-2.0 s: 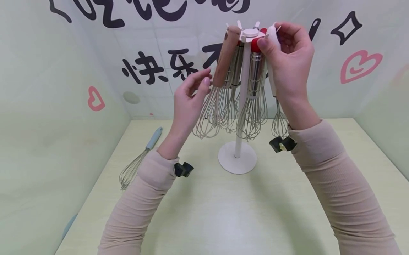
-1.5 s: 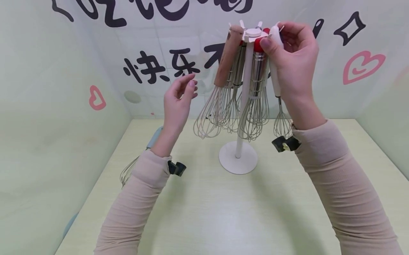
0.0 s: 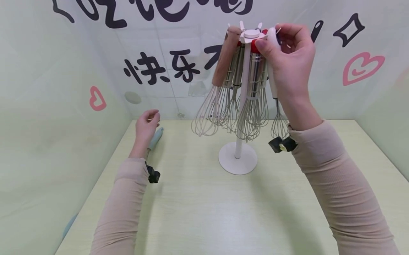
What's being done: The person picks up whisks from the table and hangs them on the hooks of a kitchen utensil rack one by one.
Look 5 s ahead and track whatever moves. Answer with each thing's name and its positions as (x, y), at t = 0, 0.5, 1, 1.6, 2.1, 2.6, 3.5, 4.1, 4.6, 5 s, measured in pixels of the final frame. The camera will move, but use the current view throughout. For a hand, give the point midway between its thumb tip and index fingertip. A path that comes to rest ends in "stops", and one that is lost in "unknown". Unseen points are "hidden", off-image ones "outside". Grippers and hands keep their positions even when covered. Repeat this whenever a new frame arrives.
blue-handled whisk: (151, 147) (151, 147) (151, 147) (151, 147) (145, 148) (147, 147) (143, 146) (142, 143) (146, 135) (150, 126)
left hand: (153, 112) (147, 122) (145, 133) (143, 140) (145, 142) (146, 145) (142, 140) (145, 134) (149, 125) (150, 115)
right hand: (261, 36) (258, 36) (255, 36) (250, 36) (250, 36) (253, 35) (264, 26) (262, 27) stops

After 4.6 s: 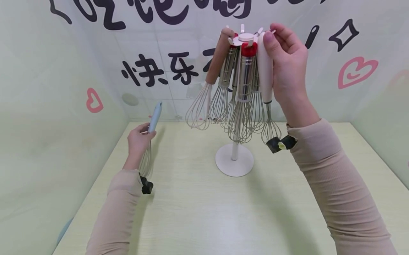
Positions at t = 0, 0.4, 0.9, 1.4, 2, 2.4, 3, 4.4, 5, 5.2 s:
blue-handled whisk: (150, 137) (152, 128) (159, 114) (164, 103) (168, 98) (174, 97) (184, 96) (191, 95) stops
left hand: (147, 127) (148, 117) (155, 101) (160, 92) (164, 87) (169, 87) (179, 89) (186, 89) (180, 80) (181, 80)
right hand: (261, 31) (260, 32) (261, 31) (258, 31) (253, 32) (249, 32) (248, 33) unknown

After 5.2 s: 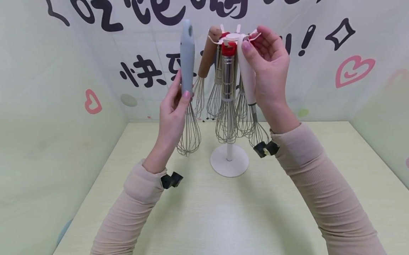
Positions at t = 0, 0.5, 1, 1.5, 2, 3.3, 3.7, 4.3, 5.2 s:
blue-handled whisk: (187, 92) (193, 92) (197, 93) (197, 94) (197, 95) (202, 98) (204, 98) (209, 98) (212, 96)
left hand: (178, 81) (186, 83) (191, 85) (192, 86) (193, 87) (198, 90) (199, 91) (203, 94) (204, 100)

